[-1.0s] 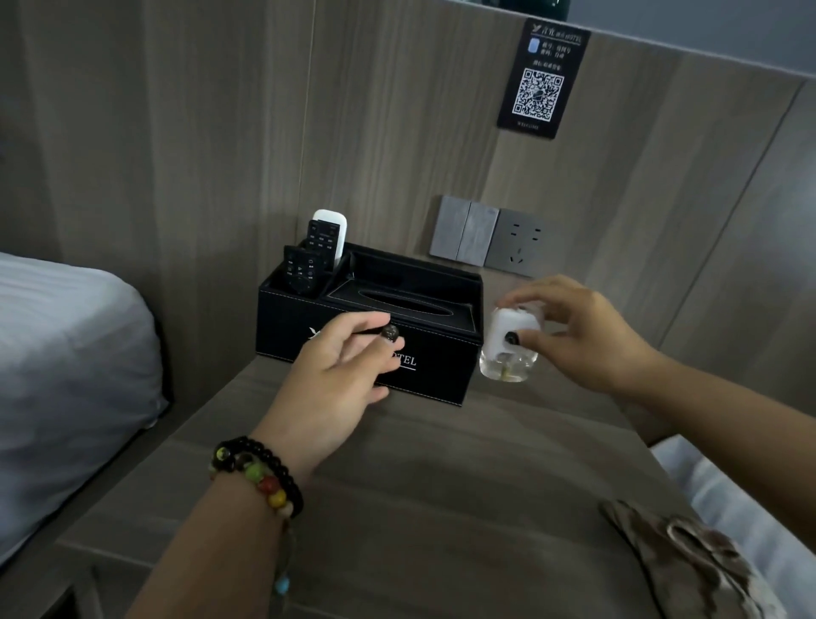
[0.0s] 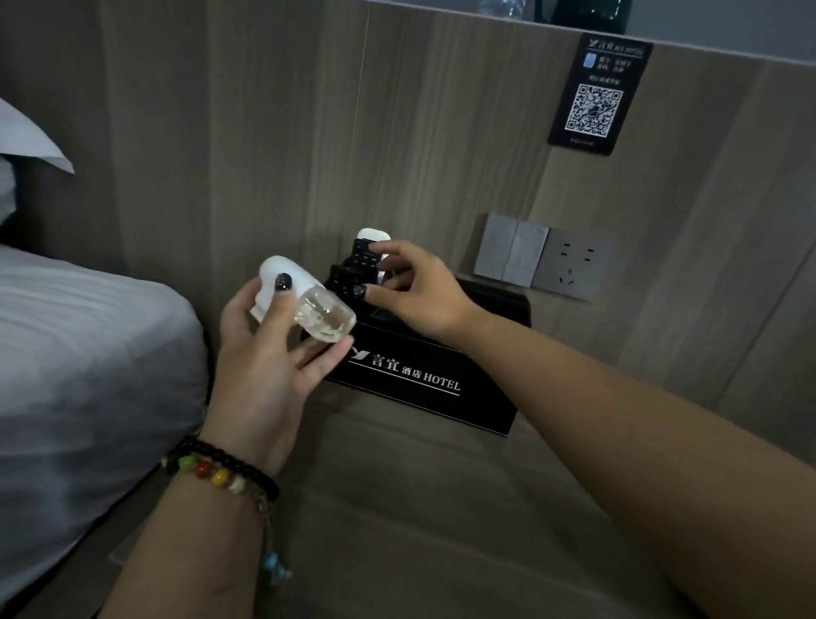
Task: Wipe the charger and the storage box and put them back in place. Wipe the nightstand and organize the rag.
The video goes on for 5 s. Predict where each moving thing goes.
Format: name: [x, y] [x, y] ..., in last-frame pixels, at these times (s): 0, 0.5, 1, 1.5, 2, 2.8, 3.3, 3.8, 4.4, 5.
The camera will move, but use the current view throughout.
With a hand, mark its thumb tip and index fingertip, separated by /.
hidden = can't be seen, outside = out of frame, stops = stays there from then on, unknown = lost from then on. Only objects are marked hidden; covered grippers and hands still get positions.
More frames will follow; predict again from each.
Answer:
white plug-in charger with clear bottle: [302, 300] [285, 276] [342, 276] [351, 276] [345, 291] stops
small black remote control: [349, 287] [348, 281] [364, 269] [366, 264] [363, 267] [370, 266] stops
beige rag: outside outside outside outside outside outside outside outside [647, 545] outside
left hand: [287, 279]/[281, 273] [305, 273]/[251, 239] [361, 290]/[331, 245] [362, 289]/[339, 247] [353, 301]/[333, 264] [372, 327]/[346, 271] [522, 521]/[485, 403] outside/[486, 536] [468, 609]/[457, 512] [397, 552]/[397, 482]
right hand: [363, 293]/[366, 256] [354, 276]/[361, 277] [368, 264]/[371, 269] [369, 262]/[368, 266] [367, 261]/[368, 270] [435, 331]/[438, 297] [711, 560]/[673, 494] [730, 613]/[788, 536] [683, 582]/[650, 508] outside

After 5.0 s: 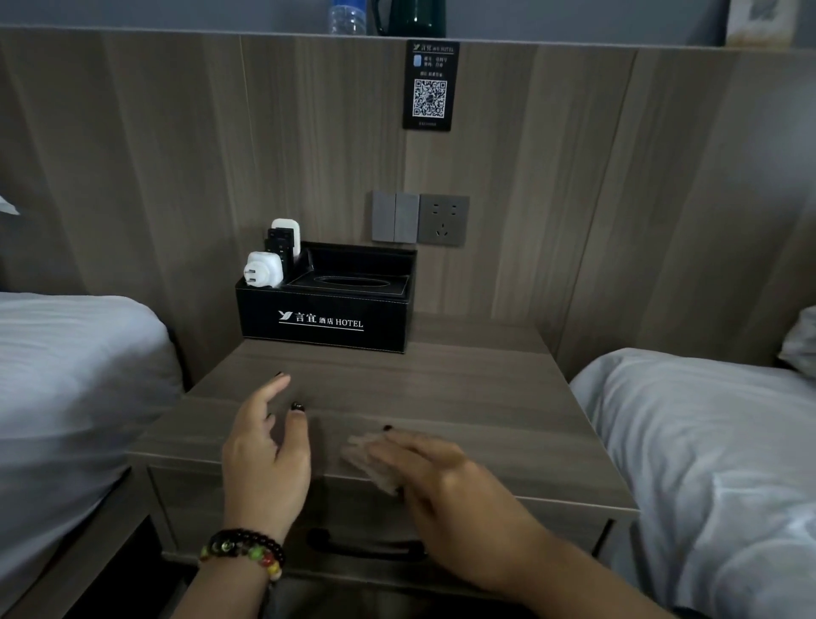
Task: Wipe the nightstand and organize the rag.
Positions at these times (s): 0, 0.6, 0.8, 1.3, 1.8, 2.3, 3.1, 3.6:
beige rag: [380, 462] [517, 482] [514, 470] [535, 360] [608, 335] [602, 329] [581, 458] [561, 494]
left hand: [297, 408]/[293, 372] [493, 452]/[509, 394] [500, 427]/[512, 399] [499, 290]/[500, 299] [526, 259]/[537, 263] [539, 291]/[526, 259] [499, 447]/[509, 434] [543, 579]/[541, 520]
right hand: [412, 479]/[362, 434] [549, 456]/[535, 455] [553, 423]/[542, 437] [564, 320]/[554, 314] [598, 188]/[574, 231] [594, 198]/[583, 236] [635, 418]/[619, 448] [601, 609]/[570, 549]

